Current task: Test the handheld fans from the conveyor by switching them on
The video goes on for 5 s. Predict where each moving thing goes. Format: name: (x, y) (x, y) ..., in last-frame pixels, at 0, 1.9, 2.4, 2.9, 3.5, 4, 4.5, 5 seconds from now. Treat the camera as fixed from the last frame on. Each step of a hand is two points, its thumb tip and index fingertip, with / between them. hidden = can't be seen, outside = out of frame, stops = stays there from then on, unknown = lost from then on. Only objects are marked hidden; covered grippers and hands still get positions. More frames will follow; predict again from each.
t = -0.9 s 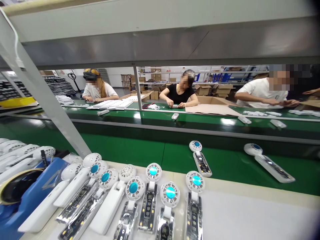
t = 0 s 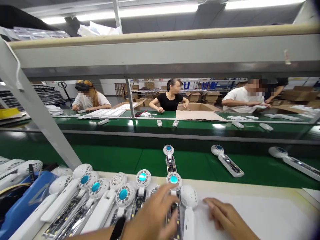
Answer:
white handheld fan with clear handle: (170, 161) (144, 206) (144, 206) (146, 207) (147, 206) (174, 227) (176, 230) (177, 231)
white handheld fan with clear handle: (228, 162) (228, 162) (228, 162) (228, 162) (185, 163) (217, 215) (209, 224) (208, 225)
white handheld fan with clear handle: (190, 219) hidden hidden hidden (210, 215) stops
left hand: (174, 215)/(181, 205) (146, 206)/(147, 188) (148, 206)/(143, 187) (150, 204)/(145, 188) (153, 208)/(147, 189) (177, 238)/(175, 206) outside/(177, 209) outside/(179, 210)

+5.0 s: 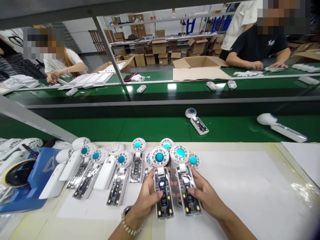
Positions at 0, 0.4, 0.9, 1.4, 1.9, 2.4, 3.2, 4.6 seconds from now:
white handheld fan with clear handle: (162, 185) (163, 185) (162, 185) (162, 184) (162, 186) (162, 187) (165, 199) outside
white handheld fan with clear handle: (186, 183) (185, 183) (185, 182) (184, 183) (184, 185) (184, 186) (187, 192) (240, 191)
white handheld fan with clear handle: (197, 123) (197, 123) (197, 123) (197, 123) (197, 123) (197, 123) (197, 123) (120, 124)
white handheld fan with clear handle: (282, 129) (282, 129) (282, 129) (282, 129) (282, 129) (282, 129) (282, 129) (190, 131)
left hand: (165, 192)/(166, 169) (166, 194)/(167, 169) (165, 193)/(167, 169) (165, 193)/(166, 168) (166, 198)/(164, 166) (166, 199)/(163, 168) (167, 203)/(166, 170) (126, 121)/(123, 122)
right hand: (189, 186)/(182, 163) (190, 186)/(181, 162) (189, 185)/(180, 163) (188, 188)/(179, 164) (190, 194)/(179, 165) (190, 194)/(180, 164) (191, 200)/(179, 168) (190, 135)/(194, 134)

